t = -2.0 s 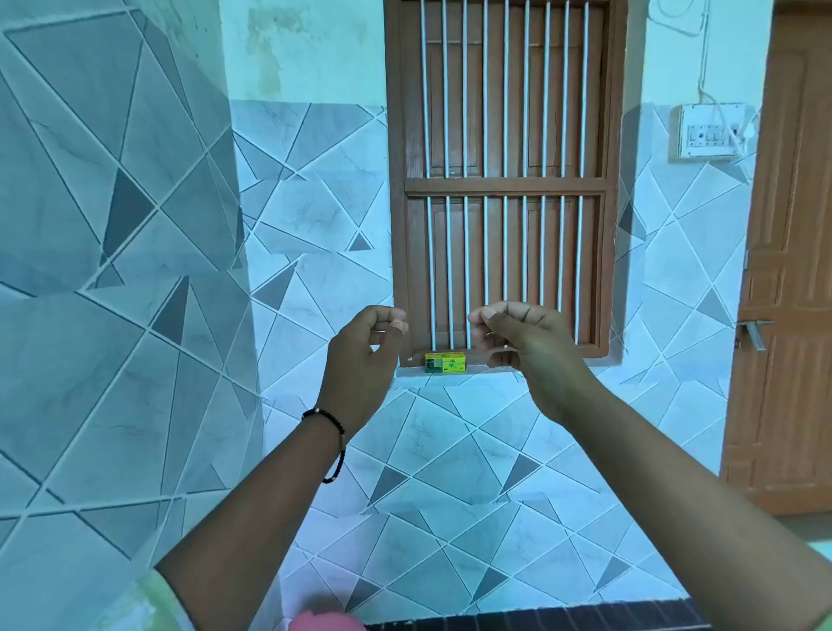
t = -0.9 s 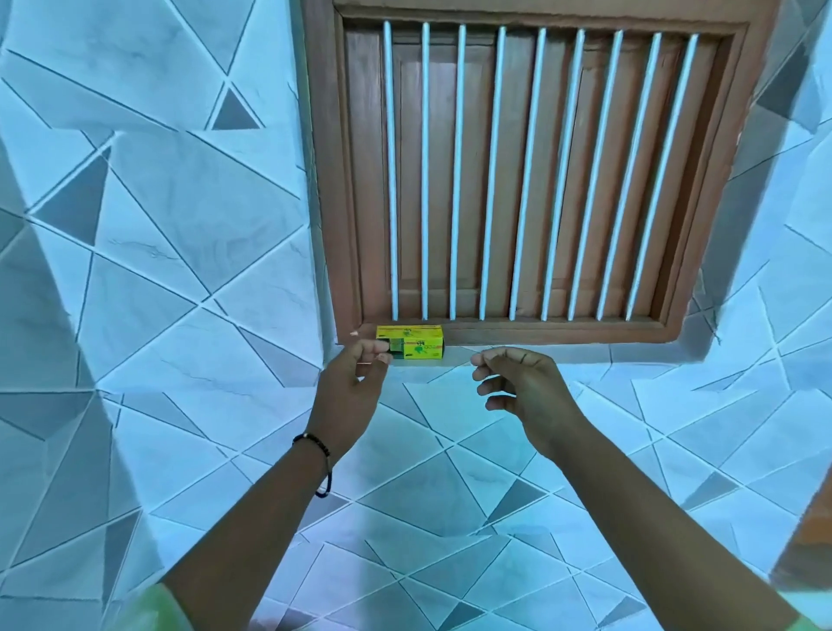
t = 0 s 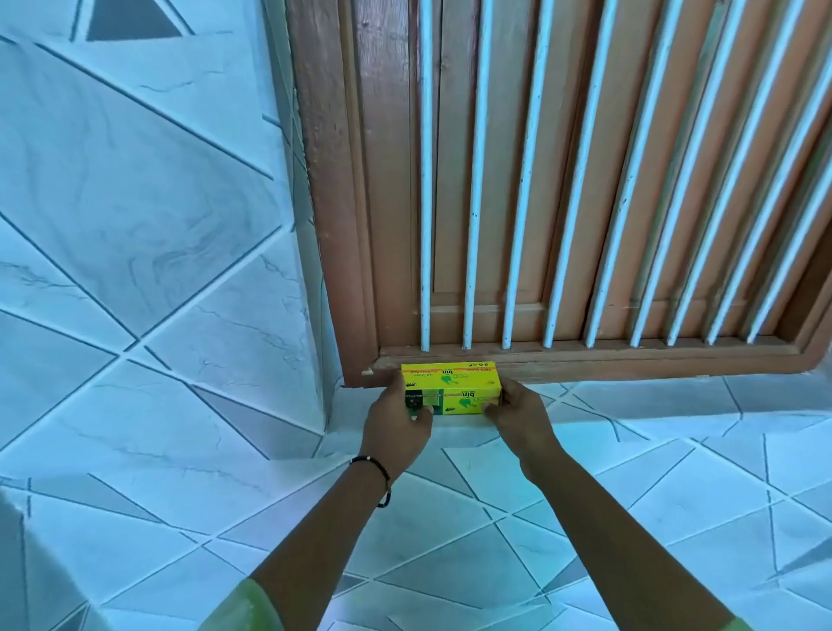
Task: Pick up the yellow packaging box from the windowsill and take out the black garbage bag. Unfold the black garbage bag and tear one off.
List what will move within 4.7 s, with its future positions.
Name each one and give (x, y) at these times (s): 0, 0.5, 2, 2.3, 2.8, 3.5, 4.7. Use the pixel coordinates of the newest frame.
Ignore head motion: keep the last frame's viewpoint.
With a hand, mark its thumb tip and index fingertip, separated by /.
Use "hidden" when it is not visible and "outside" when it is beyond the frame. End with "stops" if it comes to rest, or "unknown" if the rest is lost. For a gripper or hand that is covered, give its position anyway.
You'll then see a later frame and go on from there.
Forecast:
yellow packaging box: (451, 388) (497, 448) outside outside (464, 628) (433, 411) (440, 401)
roll of black garbage bags: hidden hidden hidden hidden outside (632, 561) outside
left hand: (428, 404)/(415, 373) (474, 492)/(434, 423) outside/(407, 575) outside/(348, 584) outside/(411, 532) (423, 421)/(369, 393) outside
right hand: (483, 408)/(471, 378) (539, 449)/(558, 431) outside outside outside (666, 598)/(646, 572) (540, 626)/(532, 629)

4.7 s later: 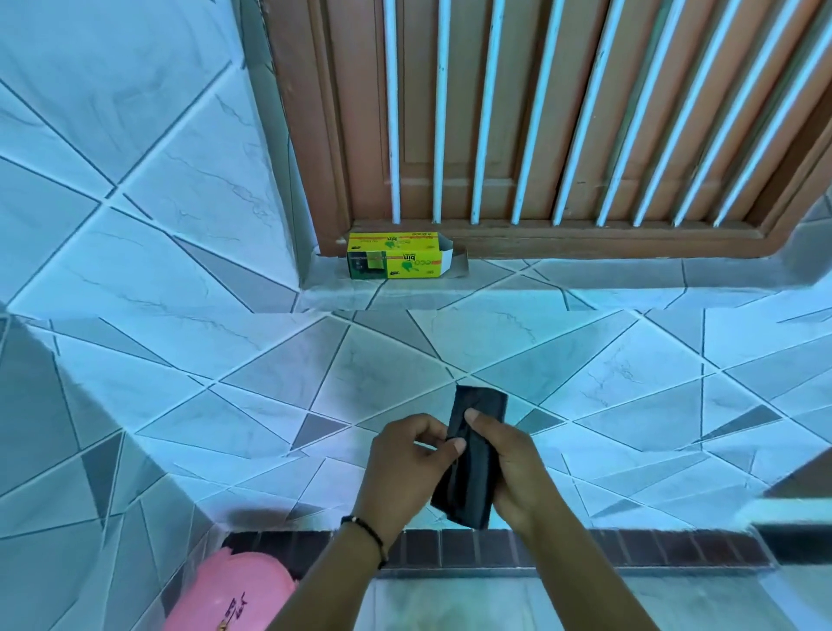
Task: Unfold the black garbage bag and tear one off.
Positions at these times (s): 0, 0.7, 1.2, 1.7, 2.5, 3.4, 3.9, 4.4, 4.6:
roll of black garbage bags: (473, 454) (505, 487) (558, 510) (519, 518) (567, 510) (542, 503) (512, 485) (561, 492) (559, 508)
single black garbage bag: hidden (438, 475) (437, 489) (423, 542) (444, 509) (403, 550) (419, 544) (390, 561) (392, 565)
left hand: (462, 439)/(453, 446) (402, 441)/(403, 459) (341, 442)/(347, 459) (434, 441)/(416, 397) (442, 430)/(437, 453) (481, 433)/(478, 416) (466, 425)/(462, 434) (423, 419)/(419, 429) (433, 440)/(432, 447)
right hand: (456, 417)/(453, 425) (508, 471)/(466, 450) (563, 480)/(510, 457) (486, 463)/(457, 464) (560, 467)/(499, 451) (525, 466)/(484, 461) (511, 437)/(478, 442) (559, 464)/(508, 446) (545, 477)/(499, 460)

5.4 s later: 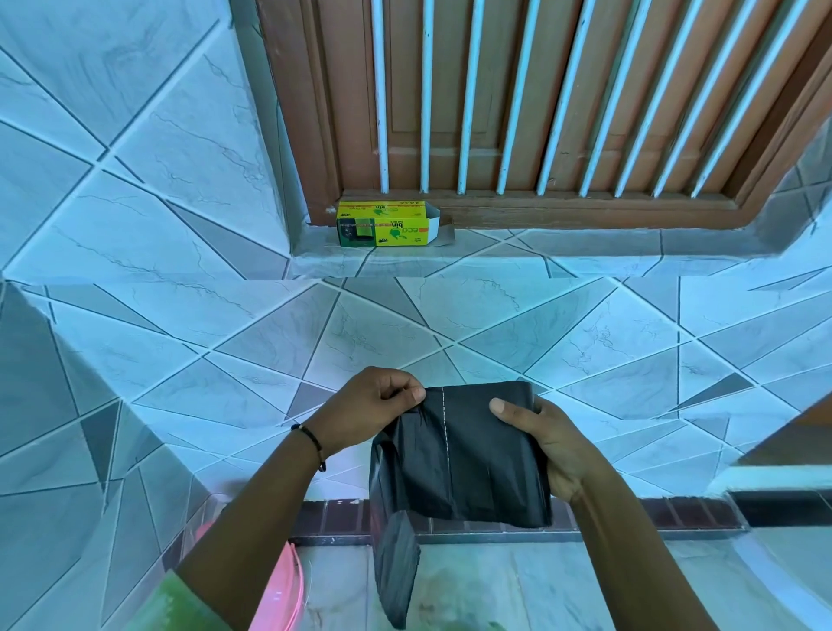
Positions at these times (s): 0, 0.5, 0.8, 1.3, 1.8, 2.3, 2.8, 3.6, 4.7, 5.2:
roll of black garbage bags: (524, 453) (504, 451) (493, 461) (488, 457) (497, 459) (482, 447) (482, 435) (493, 424) (483, 418) (508, 394)
single black garbage bag: (397, 507) (392, 499) (406, 483) (402, 504) (411, 510) (413, 501) (393, 479) (396, 507) stops
left hand: (424, 386)/(425, 404) (429, 386)/(428, 405) (434, 390)/(436, 408) (451, 380)/(452, 409) (457, 390)/(466, 415) (448, 377)/(423, 414) (451, 418)/(448, 407) (439, 393)/(422, 420) (447, 428)/(431, 421) (435, 401)/(430, 402)
right hand: (483, 411)/(477, 401) (480, 391)/(462, 399) (467, 395)/(458, 404) (462, 379)/(453, 398) (451, 393)/(446, 408) (449, 391)/(446, 395) (464, 384)/(444, 391) (469, 376)/(467, 385) (451, 418)/(454, 405) (469, 390)/(484, 382)

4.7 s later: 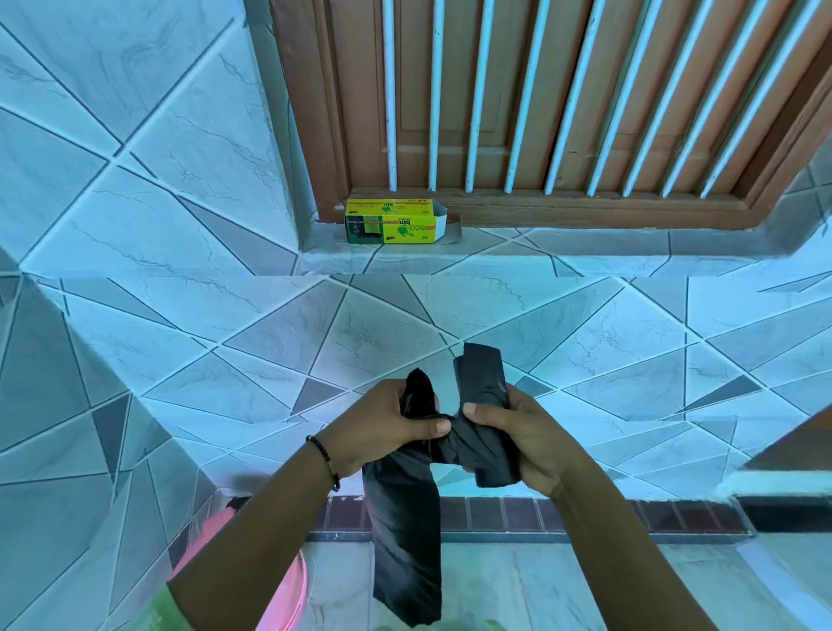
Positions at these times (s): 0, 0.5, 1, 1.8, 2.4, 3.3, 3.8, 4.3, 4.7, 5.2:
roll of black garbage bags: (487, 414) (513, 390) (514, 388) (520, 389) (489, 417) (501, 392) (479, 405) (512, 384) (481, 381) (499, 377)
single black garbage bag: (403, 501) (404, 498) (395, 508) (421, 524) (399, 488) (406, 496) (439, 489) (389, 486) (409, 491) (438, 486)
left hand: (452, 423)/(437, 416) (441, 396)/(436, 397) (461, 435)/(457, 445) (467, 432)/(462, 451) (432, 435)/(462, 432) (450, 412)/(453, 433) (446, 384)/(441, 420) (436, 392)/(439, 384) (485, 373)/(465, 390) (484, 385)/(472, 402)
right hand: (456, 413)/(459, 400) (474, 386)/(489, 378) (476, 383)/(494, 372) (491, 390)/(510, 377) (467, 457)/(469, 423) (473, 422)/(473, 411) (461, 442)/(445, 427) (482, 412)/(490, 398) (485, 354)/(458, 366) (495, 349)/(477, 347)

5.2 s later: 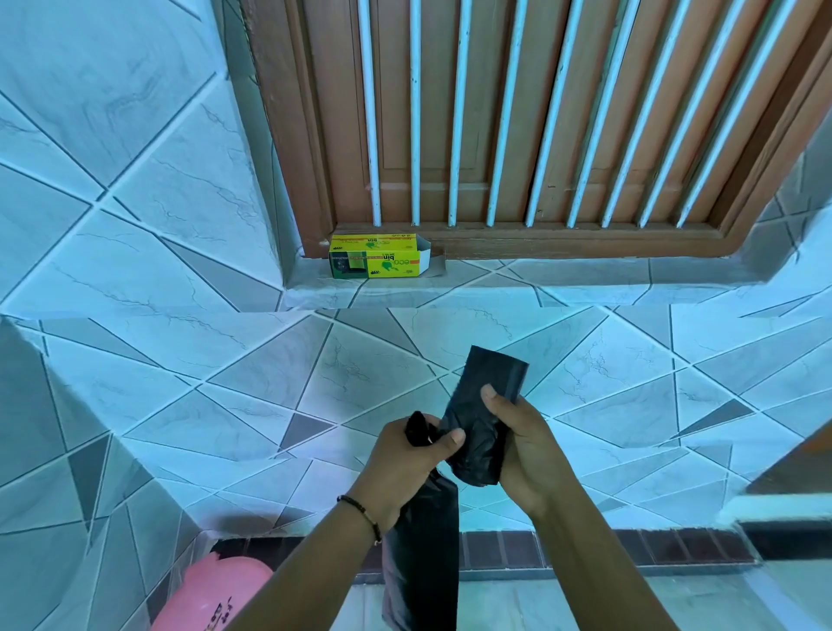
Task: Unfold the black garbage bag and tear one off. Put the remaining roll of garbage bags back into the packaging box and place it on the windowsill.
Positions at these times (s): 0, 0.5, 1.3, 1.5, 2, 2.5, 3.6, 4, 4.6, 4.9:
yellow packaging box: (377, 256) (377, 256) (377, 256) (377, 256) (377, 256) (392, 256) (391, 384) (384, 399) (392, 408) (395, 407)
roll of black garbage bags: (484, 415) (497, 407) (470, 407) (482, 412) (508, 373) (505, 362) (493, 370) (482, 400) (489, 388) (495, 387)
single black garbage bag: (422, 533) (410, 513) (421, 541) (420, 544) (348, 422) (354, 362) (382, 518) (353, 509) (354, 537) (374, 533)
left hand: (468, 424)/(457, 441) (432, 398)/(434, 393) (473, 456)/(463, 434) (463, 439)/(461, 401) (402, 268)/(373, 289) (392, 272)/(377, 241) (419, 402)/(386, 372) (405, 425)/(391, 367) (422, 436)/(397, 381) (423, 431)/(390, 380)
right hand: (477, 388)/(461, 384) (491, 381)/(490, 374) (478, 383)/(471, 390) (464, 393)/(479, 389) (521, 360)/(522, 361) (520, 349)/(520, 348) (494, 373)/(514, 346) (481, 393)/(493, 370) (488, 382)/(506, 361) (507, 367)/(525, 358)

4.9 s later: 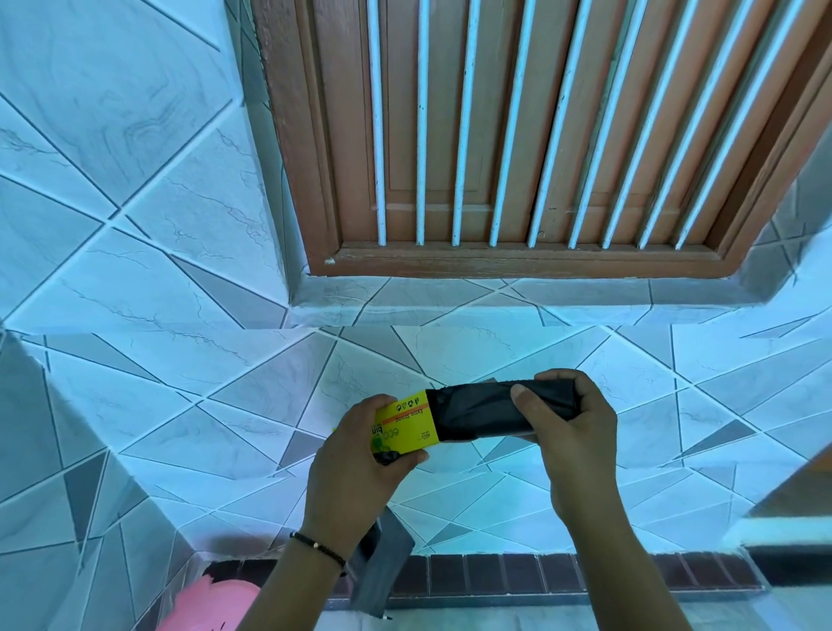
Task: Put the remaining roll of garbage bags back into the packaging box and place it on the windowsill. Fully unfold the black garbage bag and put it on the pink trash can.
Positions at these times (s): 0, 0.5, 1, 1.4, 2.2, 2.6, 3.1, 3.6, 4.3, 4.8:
yellow packaging box: (400, 427) (406, 436) (405, 428) (409, 438) (411, 436) (409, 432) (456, 398) (414, 290) (393, 270) (394, 275)
roll of black garbage bags: (502, 407) (491, 420) (450, 407) hidden hidden hidden hidden hidden hidden hidden
single black garbage bag: (380, 557) (370, 578) (372, 578) (367, 583) (369, 574) (372, 563) (384, 547) (383, 440) (364, 377) (401, 432)
left hand: (429, 451)/(396, 399) (435, 458)/(408, 403) (436, 452)/(402, 408) (439, 466)/(412, 407) (440, 459)/(411, 398) (436, 446)/(409, 392) (417, 429)/(376, 377) (382, 297)/(382, 293) (371, 283)/(355, 272) (399, 365)/(375, 347)
right hand: (514, 388)/(532, 379) (493, 403)/(511, 395) (474, 412)/(469, 409) (468, 420)/(500, 371) (460, 417)/(459, 388) (439, 426)/(452, 382) (503, 389)/(507, 389) (440, 299)/(442, 296) (422, 284)/(435, 275) (409, 440)/(415, 450)

